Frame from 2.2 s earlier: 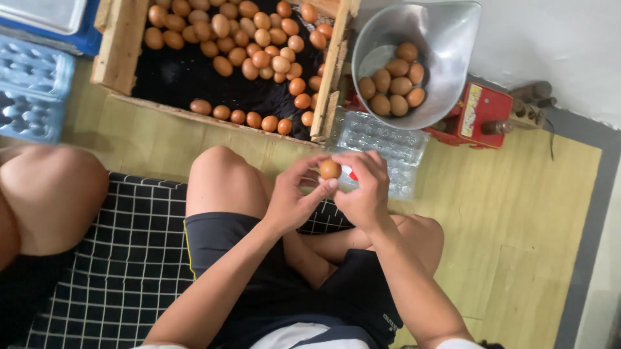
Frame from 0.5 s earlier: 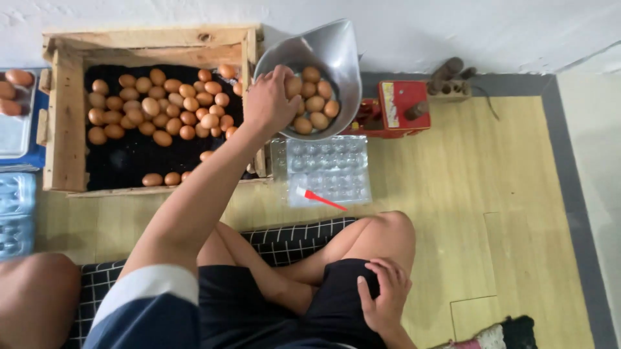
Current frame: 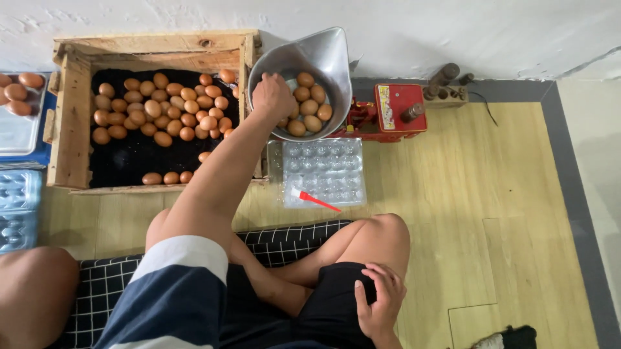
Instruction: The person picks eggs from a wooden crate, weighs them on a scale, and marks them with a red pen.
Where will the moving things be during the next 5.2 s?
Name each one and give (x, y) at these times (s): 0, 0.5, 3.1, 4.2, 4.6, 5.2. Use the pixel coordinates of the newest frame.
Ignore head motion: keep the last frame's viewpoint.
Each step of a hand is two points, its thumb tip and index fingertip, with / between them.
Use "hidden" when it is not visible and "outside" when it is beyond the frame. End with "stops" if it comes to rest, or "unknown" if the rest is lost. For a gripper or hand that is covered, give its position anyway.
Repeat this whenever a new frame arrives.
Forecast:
red brush with white bristles: (315, 200) (315, 200) (272, 74) (270, 78) (270, 70) (391, 205)
left hand: (285, 96)/(278, 84) (285, 101)/(279, 86) outside outside (158, 223)/(190, 198) (290, 208)/(284, 217)
right hand: (359, 280)/(362, 272) (359, 280)/(362, 273) (279, 102)/(286, 91) (287, 103)/(282, 90) (282, 100)/(282, 89) (345, 209)/(371, 218)

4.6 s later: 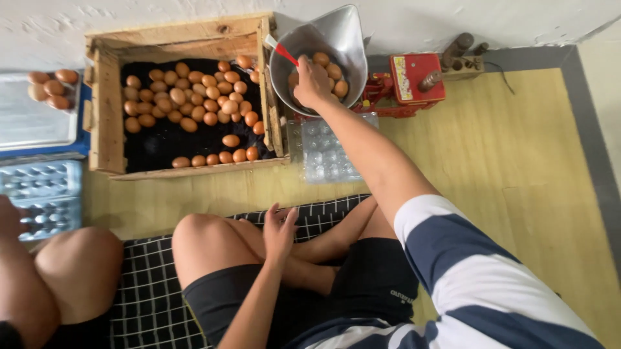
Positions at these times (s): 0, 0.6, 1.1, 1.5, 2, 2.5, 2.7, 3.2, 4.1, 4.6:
brown egg: hidden (372, 172) (360, 236) (352, 247) (307, 235) (311, 234) (316, 236) (311, 238) stops
red brush with white bristles: (287, 55) (414, 172) (396, 229) (386, 238) (336, 243) (345, 226) (336, 240) (341, 230) (342, 234) (338, 231)
clear plastic egg tray: (339, 148) (342, 164) (344, 171) stops
left hand: (195, 202)/(221, 179) (312, 190)/(306, 200) (320, 198)/(307, 212) (321, 233)/(321, 232) (304, 232)/(308, 231) (304, 225)/(315, 227) (311, 226)/(321, 227) (310, 226)/(318, 237) (301, 226)/(313, 236) (304, 226)/(312, 226)
right hand: (300, 83)/(300, 72) (371, 178)/(395, 185) (361, 242)/(386, 248) (352, 251)/(376, 255) (348, 243)/(348, 244) (356, 218)/(356, 217) (343, 227)/(343, 222) (347, 221)/(346, 221) (354, 226)/(342, 228) (345, 226)/(336, 227)

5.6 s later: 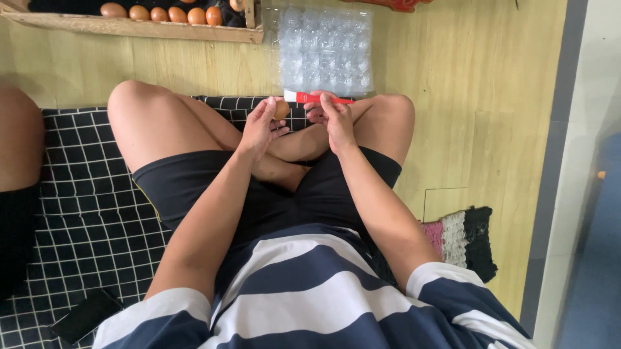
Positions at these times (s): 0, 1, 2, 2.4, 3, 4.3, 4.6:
left hand: (272, 97)/(281, 99) (274, 100)/(277, 96) (275, 100)/(277, 95) (271, 99)/(276, 96) (279, 105)/(276, 97) (281, 106)/(277, 100) (284, 108)/(278, 98)

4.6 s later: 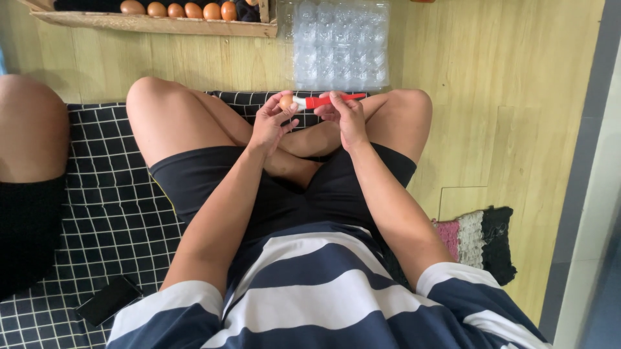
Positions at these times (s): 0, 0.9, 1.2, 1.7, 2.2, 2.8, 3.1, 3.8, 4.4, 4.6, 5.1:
brown egg: (286, 102) (292, 107) (293, 105) (297, 132) (290, 111) (285, 105) (294, 109) (291, 103) stops
red brush with white bristles: (326, 100) (328, 98) (329, 100) (334, 122) (328, 110) (327, 102) stops
left hand: (296, 103)/(291, 93) (294, 101)/(294, 98) (294, 100)/(295, 95) (297, 127)/(300, 121) (293, 111)/(296, 105) (289, 101)/(289, 91) (289, 100)/(296, 98) (284, 98)/(293, 93) (287, 100)/(291, 93) (285, 99)/(289, 95) (288, 99)/(294, 94)
right hand: (332, 92)/(321, 95) (334, 90)/(323, 94) (333, 92)/(324, 94) (338, 116)/(333, 114) (335, 103)/(328, 103) (334, 95)/(326, 95) (332, 95)/(326, 96) (332, 96)/(325, 97) (331, 99)/(324, 100) (333, 98)/(326, 98) (335, 95)/(328, 95)

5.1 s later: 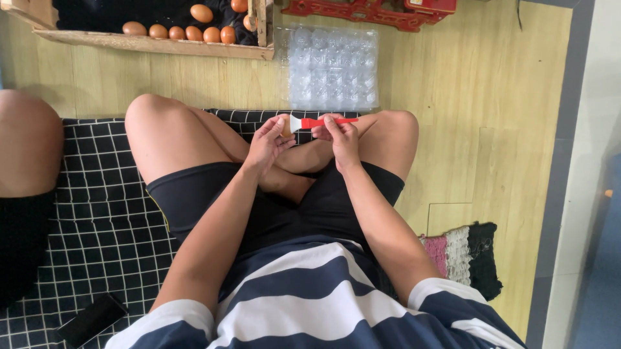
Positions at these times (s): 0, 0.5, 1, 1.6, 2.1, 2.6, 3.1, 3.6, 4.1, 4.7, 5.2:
left hand: (283, 119)/(288, 115) (285, 121)/(289, 120) (280, 121)/(286, 124) (284, 119)/(286, 117) (279, 116)/(288, 121) (283, 118)/(284, 121) (284, 118)/(282, 118) (288, 121)/(286, 118) (287, 120)/(288, 116) (289, 123)/(286, 117) (294, 130)/(287, 120)

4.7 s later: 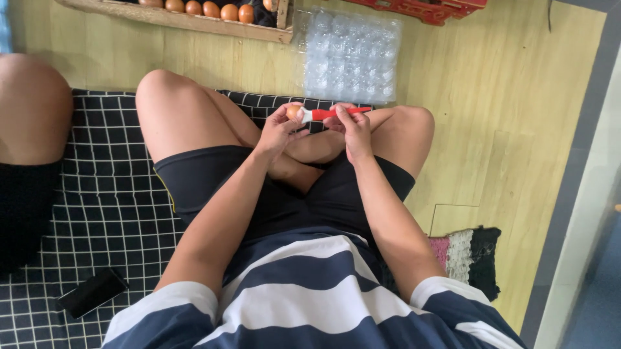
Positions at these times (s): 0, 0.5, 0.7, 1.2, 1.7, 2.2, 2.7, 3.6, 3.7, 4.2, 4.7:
left hand: (304, 111)/(301, 104) (307, 119)/(301, 108) (302, 112)/(298, 103) (302, 111)/(301, 106) (300, 108)/(301, 107) (299, 106)/(302, 105) (312, 124)/(301, 103) (312, 129)/(304, 107) (310, 126)/(302, 106) (304, 113)/(296, 98) (305, 115)/(296, 103)

